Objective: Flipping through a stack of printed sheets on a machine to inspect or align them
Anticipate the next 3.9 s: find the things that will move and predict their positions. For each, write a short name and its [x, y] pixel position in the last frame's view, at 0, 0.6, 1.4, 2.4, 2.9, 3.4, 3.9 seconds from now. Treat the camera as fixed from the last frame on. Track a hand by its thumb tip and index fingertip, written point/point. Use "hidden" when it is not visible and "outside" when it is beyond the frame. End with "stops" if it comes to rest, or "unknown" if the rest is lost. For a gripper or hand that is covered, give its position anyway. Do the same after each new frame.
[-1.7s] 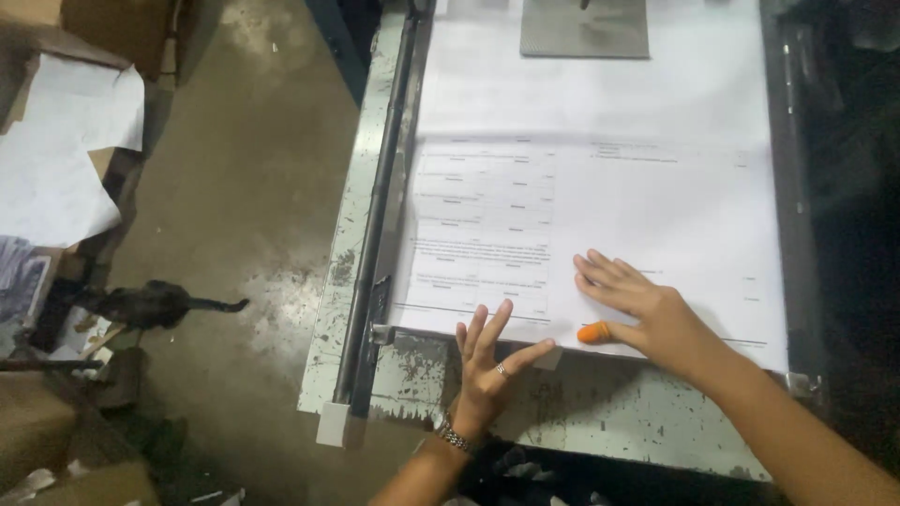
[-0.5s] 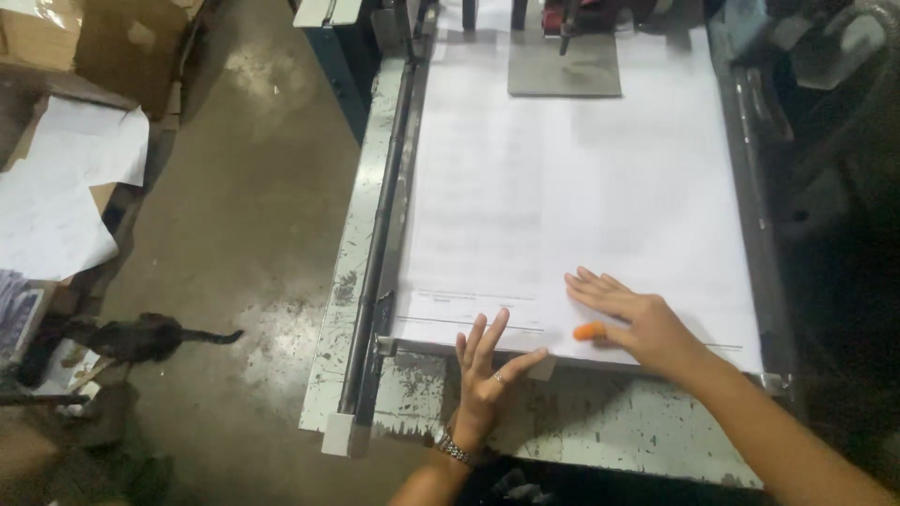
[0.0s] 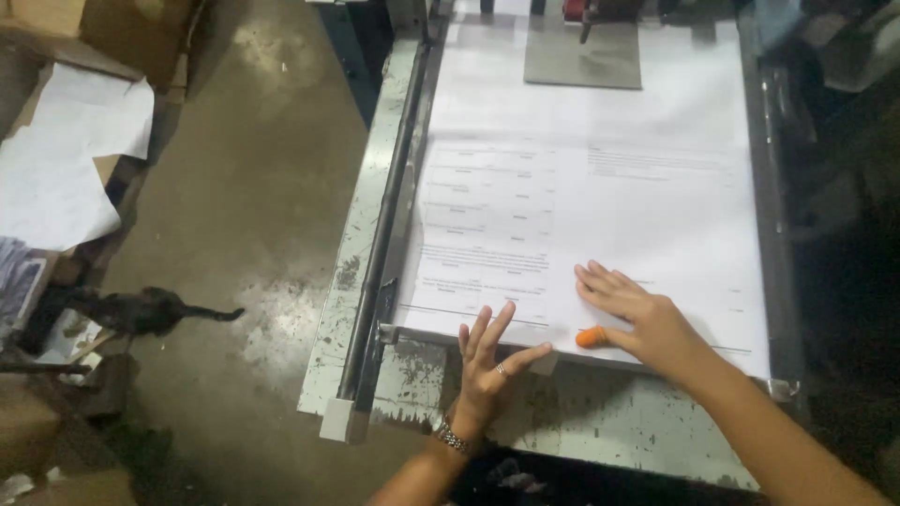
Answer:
stack of white printed sheets: [585, 186] [581, 178] [579, 183] [586, 177] [580, 183] [574, 295] [605, 301]
left hand: [532, 349]/[550, 346] [532, 350]/[549, 345] [531, 349]/[547, 344] [529, 343]/[553, 341] [541, 348]/[548, 344] [546, 331]/[543, 313] [521, 332]/[541, 321]
right hand: [584, 347]/[575, 283] [586, 326]/[575, 280] [583, 317]/[571, 282] [583, 328]/[574, 274] [589, 331]/[577, 297] [594, 328]/[590, 302] [597, 325]/[598, 302]

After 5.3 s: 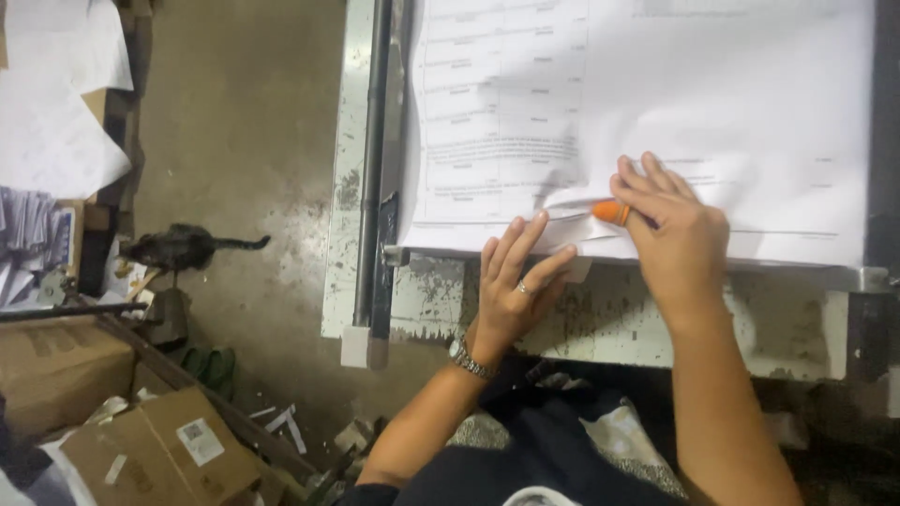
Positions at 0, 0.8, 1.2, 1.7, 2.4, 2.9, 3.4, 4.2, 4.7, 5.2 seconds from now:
stack of white printed sheets: [636, 119] [634, 97] [635, 80] [630, 70] [626, 64] [624, 65] [624, 68] [619, 67] [617, 63] [625, 72]
right hand: [619, 206]/[609, 179] [597, 228]/[611, 183] [596, 231]/[612, 189] [601, 220]/[605, 193] [605, 221]/[610, 192] [598, 238]/[615, 186] [599, 244]/[614, 200] [593, 235]/[605, 193] [590, 245]/[592, 187] [598, 238]/[594, 164]

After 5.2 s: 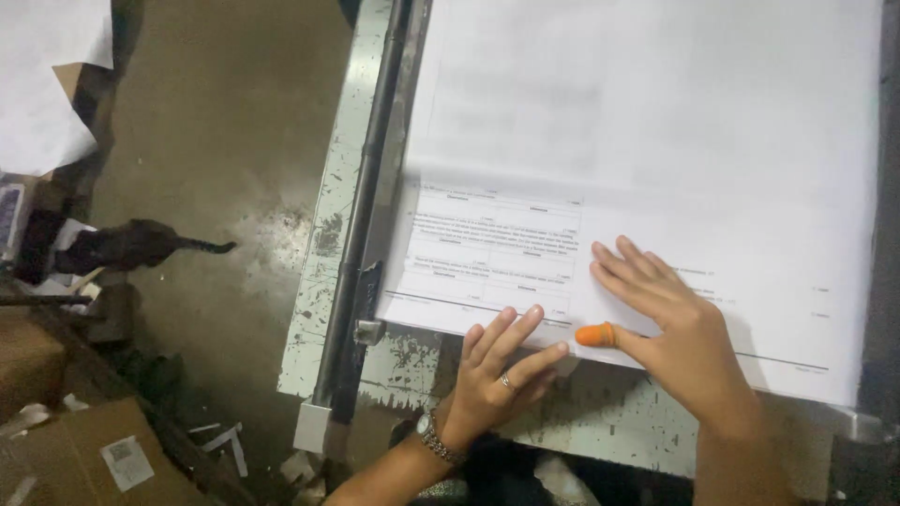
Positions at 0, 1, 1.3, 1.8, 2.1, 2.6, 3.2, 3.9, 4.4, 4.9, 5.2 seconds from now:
stack of white printed sheets: [633, 171] [624, 171] [613, 164] [619, 177] [619, 173] [620, 178] [632, 162] [659, 158] [662, 164] stops
left hand: [553, 367]/[563, 347] [545, 366]/[560, 353] [540, 366]/[557, 348] [536, 364]/[560, 351] [534, 361]/[553, 354] [533, 366]/[552, 364] [539, 369]/[560, 362] [541, 352]/[571, 345] [542, 357]/[569, 347] stops
right hand: [586, 340]/[590, 263] [632, 410]/[643, 327] [612, 409]/[604, 341] [626, 384]/[608, 346] [616, 326]/[610, 277] [567, 284]/[588, 213] [576, 324]/[588, 231] [612, 329]/[605, 253] [604, 341]/[602, 255] [599, 342]/[597, 261] [615, 310]/[598, 258]

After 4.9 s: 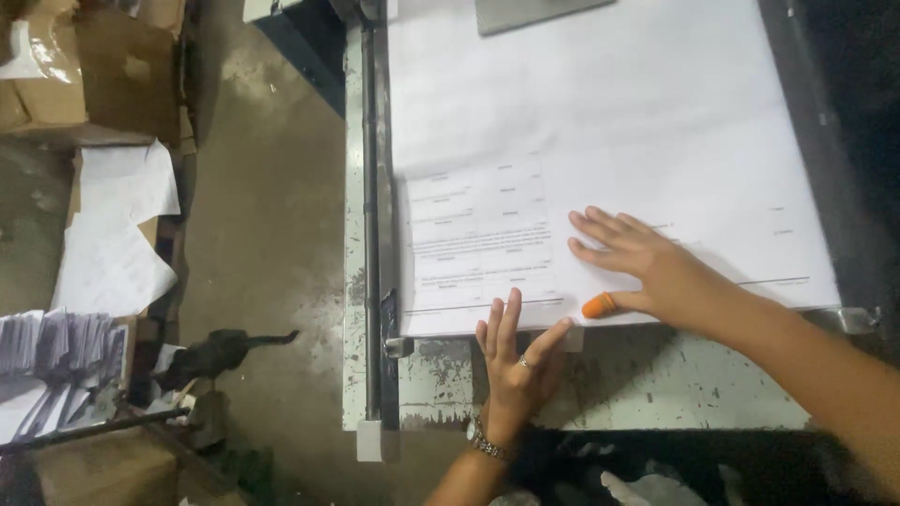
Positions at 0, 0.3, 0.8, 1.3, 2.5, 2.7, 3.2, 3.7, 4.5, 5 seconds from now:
stack of white printed sheets: [591, 149] [589, 149] [583, 143] [587, 142] [578, 134] [586, 132] [588, 136] [587, 132] [575, 137] [579, 121]
left hand: [558, 339]/[567, 322] [554, 341]/[566, 323] [557, 339]/[567, 322] [558, 339]/[568, 320] [561, 338]/[572, 322] [565, 331]/[574, 313] [568, 337]/[574, 315] [564, 337]/[573, 313] [566, 347]/[566, 325] [579, 348]/[582, 316]
right hand: [593, 310]/[567, 241] [597, 278]/[565, 238] [588, 305]/[566, 241] [595, 307]/[570, 242] [591, 313]/[567, 248] [601, 278]/[570, 255] [589, 274]/[575, 246] [607, 269]/[577, 236] [598, 286]/[575, 249] [600, 280]/[592, 243]

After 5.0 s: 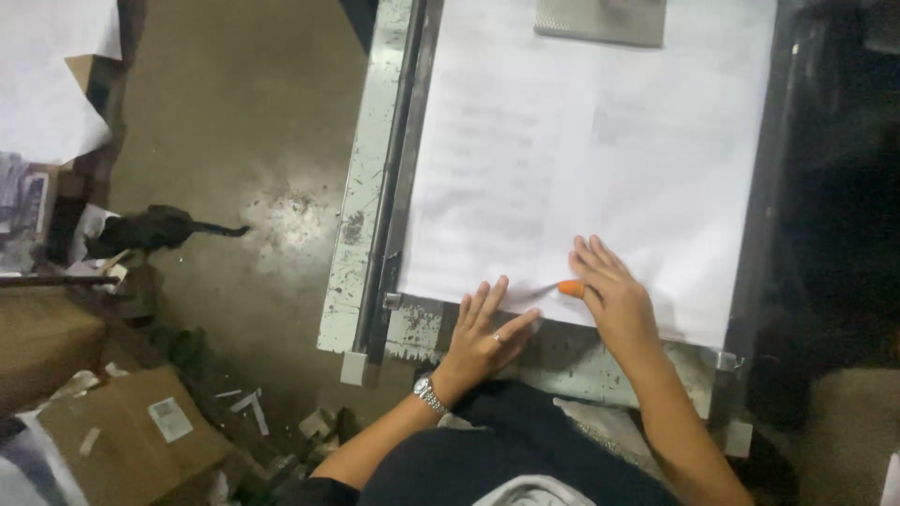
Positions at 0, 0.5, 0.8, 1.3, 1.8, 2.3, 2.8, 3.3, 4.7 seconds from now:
stack of white printed sheets: [588, 152] [587, 176] [591, 182] stops
right hand: [561, 287]/[565, 257] [565, 304]/[563, 271] [562, 290]/[565, 268] [562, 296]/[568, 267] [555, 295]/[571, 266] [568, 284]/[574, 264] [562, 296]/[579, 264] [558, 295]/[576, 265] [570, 281]/[581, 252]

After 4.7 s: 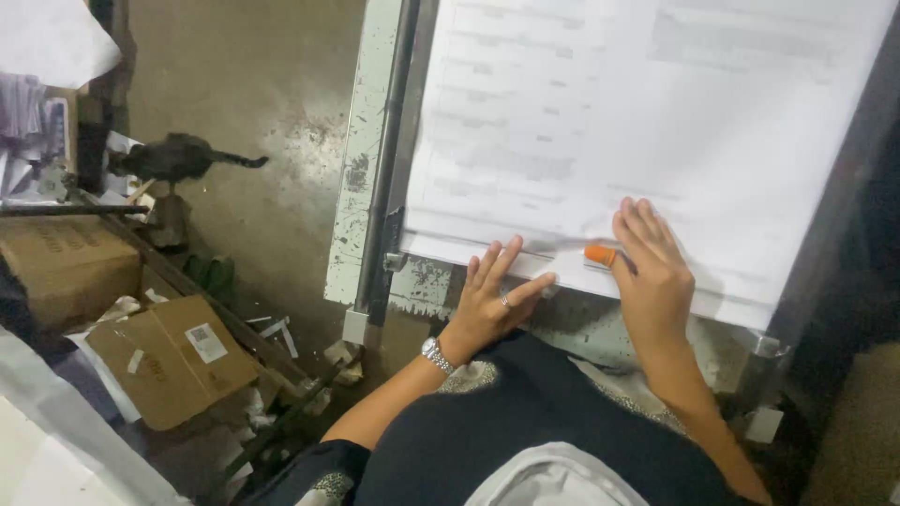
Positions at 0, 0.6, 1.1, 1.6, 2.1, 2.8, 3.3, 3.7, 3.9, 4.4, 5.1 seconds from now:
right hand: [597, 248]/[615, 218] [598, 249]/[612, 223] [594, 257]/[613, 227] [587, 273]/[609, 235] [591, 264]/[610, 233] stops

